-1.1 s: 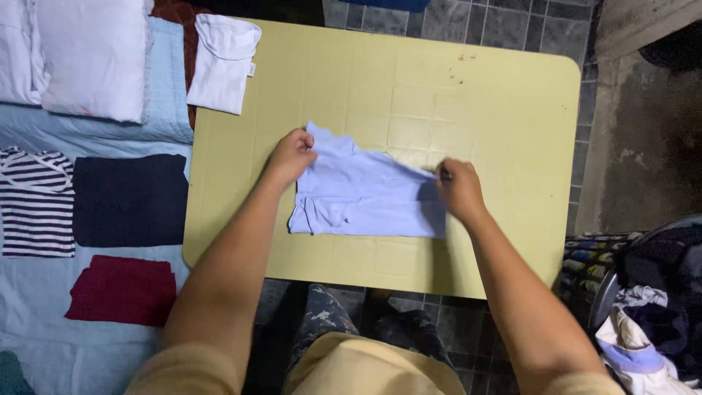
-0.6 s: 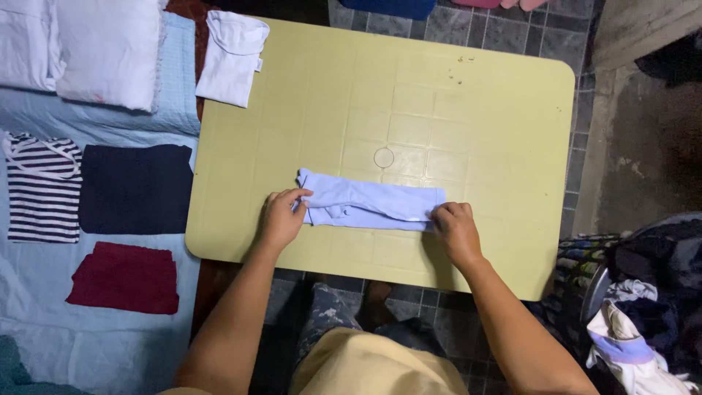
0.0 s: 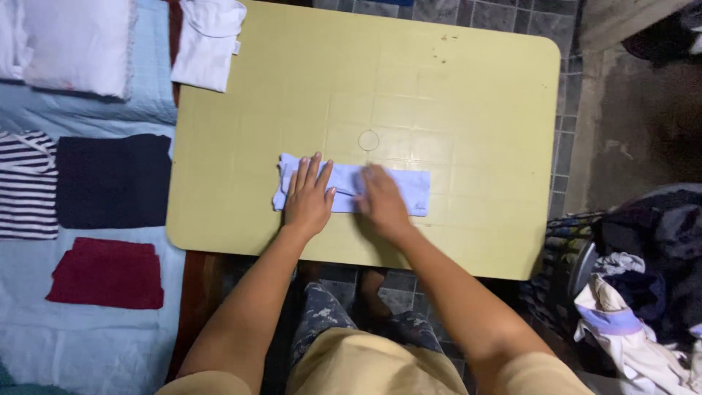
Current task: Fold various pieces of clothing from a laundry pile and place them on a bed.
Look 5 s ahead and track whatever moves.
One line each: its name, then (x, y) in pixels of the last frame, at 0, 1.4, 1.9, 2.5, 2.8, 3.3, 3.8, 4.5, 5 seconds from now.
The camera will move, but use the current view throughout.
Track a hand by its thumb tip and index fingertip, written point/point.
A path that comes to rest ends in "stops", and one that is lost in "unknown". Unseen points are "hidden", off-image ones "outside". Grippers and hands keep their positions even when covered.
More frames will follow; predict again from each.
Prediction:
small lavender-blue shirt: (351, 188) (320, 188) (321, 188) (307, 184) (307, 181) (313, 183) (299, 192) (236, 118) (216, 51)
left hand: (334, 190)/(330, 163) (292, 179)/(304, 183) (299, 182)/(291, 174) (284, 180)/(272, 161) (303, 188)/(301, 162) (298, 191)/(283, 162) (254, 186)/(296, 188) (226, 119)/(235, 112) (201, 80)/(194, 71)
right hand: (358, 199)/(364, 170) (330, 196)/(344, 181) (343, 200)/(345, 192) (302, 192)/(316, 159) (303, 192)/(316, 161) (327, 190)/(354, 176) (295, 242)/(286, 223) (236, 107)/(241, 99) (221, 64)/(238, 65)

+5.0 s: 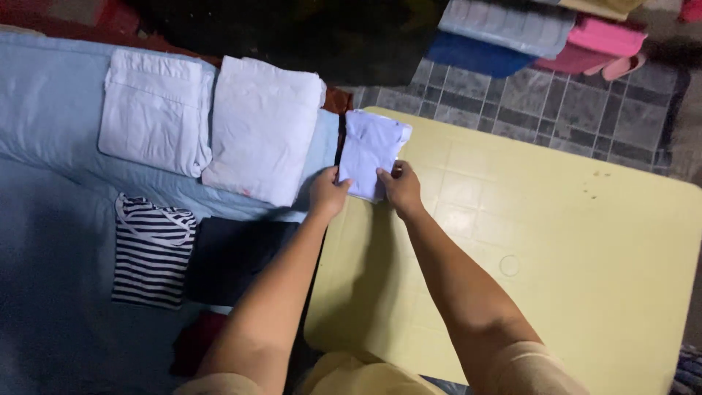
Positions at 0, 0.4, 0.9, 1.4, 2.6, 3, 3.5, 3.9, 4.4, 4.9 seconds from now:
left hand: (351, 178)/(342, 167) (349, 184)/(342, 163) (376, 178)/(367, 140) (435, 250)/(436, 221) outside outside outside outside outside outside
right hand: (378, 170)/(389, 168) (383, 156)/(398, 157) (384, 169)/(404, 154) (471, 302)/(471, 285) outside outside outside outside outside outside

